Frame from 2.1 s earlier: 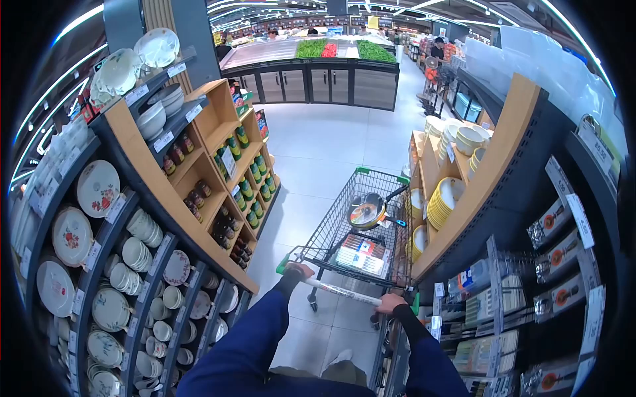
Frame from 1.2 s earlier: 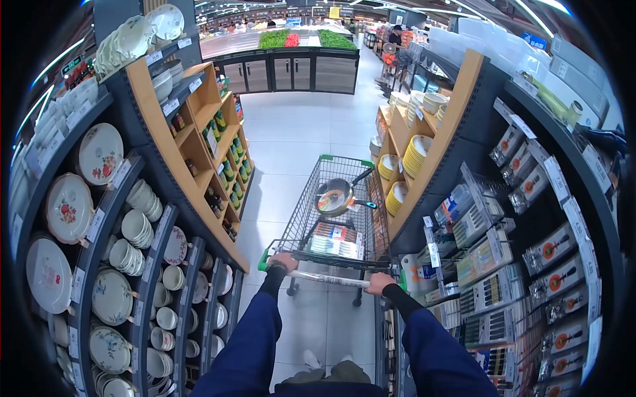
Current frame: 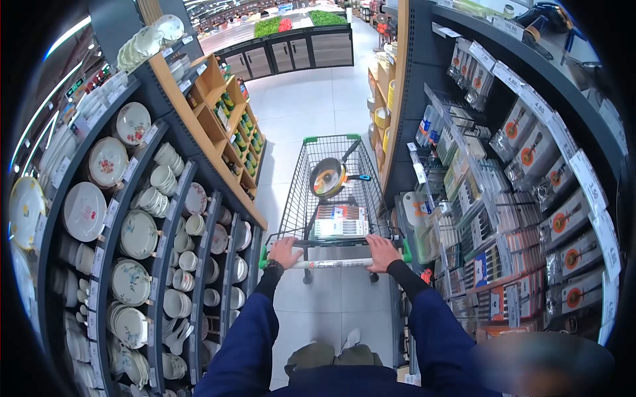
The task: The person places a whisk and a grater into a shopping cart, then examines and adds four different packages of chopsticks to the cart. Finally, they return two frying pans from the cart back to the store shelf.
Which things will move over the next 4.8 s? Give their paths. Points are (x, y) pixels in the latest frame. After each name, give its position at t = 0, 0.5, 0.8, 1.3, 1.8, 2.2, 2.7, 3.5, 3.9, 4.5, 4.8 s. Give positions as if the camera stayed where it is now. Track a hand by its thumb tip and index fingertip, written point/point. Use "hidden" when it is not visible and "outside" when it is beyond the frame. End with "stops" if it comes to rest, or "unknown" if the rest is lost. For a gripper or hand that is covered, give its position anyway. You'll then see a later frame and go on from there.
wire shopping cart with green trim: (334, 198) (318, 239) (301, 271) (310, 303) (348, 338) (351, 367) outside outside outside outside outside
left hand: (301, 251)/(295, 238) (291, 293)/(284, 278) (282, 318)/(276, 305) (280, 347)/(276, 335) (300, 378)/(295, 365) outside/(302, 393) outside outside outside outside outside
right hand: (366, 267)/(367, 237) (358, 316)/(353, 286) (347, 347)/(342, 320) (348, 376)/(344, 354) outside/(369, 382) outside outside outside outside outside outside

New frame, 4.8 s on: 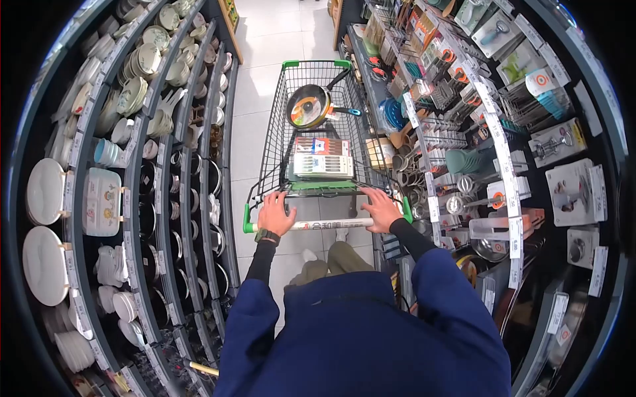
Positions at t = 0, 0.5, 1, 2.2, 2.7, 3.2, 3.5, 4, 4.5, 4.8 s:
wire shopping cart with green trim: (320, 139) (326, 173) (343, 212) (344, 228) (337, 219) (330, 213) (331, 216) (336, 222) (347, 229) (356, 240)
frying pan with glass lid: (308, 106) (308, 106) (308, 106) (308, 106) (308, 106) (317, 163) (314, 166) (318, 175) (418, 259) (436, 286)
left hand: (294, 209)/(285, 194) (290, 251)/(285, 235) (302, 288)/(296, 273) (362, 299)/(355, 288) (376, 305)/(383, 290) (373, 301)/(379, 287) (374, 303)/(379, 287) (380, 302)/(379, 290) (380, 292)/(382, 288) (379, 278)/(394, 275)
right hand: (368, 225)/(366, 208) (365, 269)/(363, 251) (372, 303)/(371, 284) (386, 289)/(386, 286) (367, 177)/(367, 172) (358, 140)/(356, 138) (359, 153)/(361, 149) (352, 211)/(357, 211) (400, 314)/(401, 311) (410, 343)/(411, 337)

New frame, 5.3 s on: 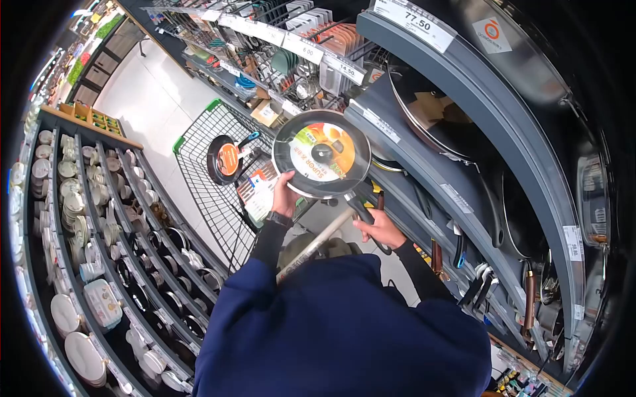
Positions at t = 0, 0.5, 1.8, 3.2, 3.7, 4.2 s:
frying pan with glass lid: (322, 154) (354, 141) (382, 148) (377, 153) stops
left hand: (291, 172)/(297, 166) (328, 154)/(333, 148) (371, 142)/(368, 141) (266, 186)/(265, 197) (257, 182)/(257, 195) (261, 188)/(263, 193)
right hand: (356, 223)/(359, 221) (381, 217)/(385, 215) (418, 195)/(427, 190) (252, 174)/(259, 173) (249, 142)/(246, 137) (237, 168)/(241, 167)

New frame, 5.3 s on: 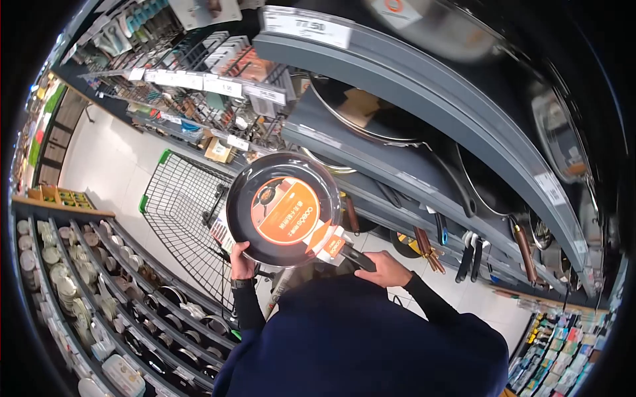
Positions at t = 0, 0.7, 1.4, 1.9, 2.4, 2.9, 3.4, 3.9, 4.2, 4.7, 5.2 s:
wire shopping cart with green trim: (204, 218) (204, 218) (204, 218) (204, 218) (204, 218) (204, 218) (217, 231) (186, 220) (161, 213) (130, 198) (110, 176)
black frying pan with orange label and blue-tipped handle: (283, 208) (364, 204) (415, 203) (418, 205) (421, 204) (406, 212) hidden hidden hidden hidden hidden
left hand: (245, 242)/(247, 231) (330, 220)/(332, 204) (398, 196)/(398, 192) (406, 180)/(409, 180) (390, 190)/(395, 187) (279, 266)/(272, 257) (269, 307)/(237, 295) (232, 289)/(201, 276) (194, 272)/(173, 262) (142, 237)/(132, 234) (114, 211)/(107, 210)
right hand: (358, 271)/(364, 266) (416, 263)/(422, 262) (443, 230)/(448, 227) (438, 213)/(442, 208) (452, 214)/(451, 215) (392, 249)/(391, 249) (299, 241)/(269, 231) (258, 235)/(227, 225) (222, 223)/(194, 215) (164, 193)/(143, 187) (130, 168)/(118, 163)

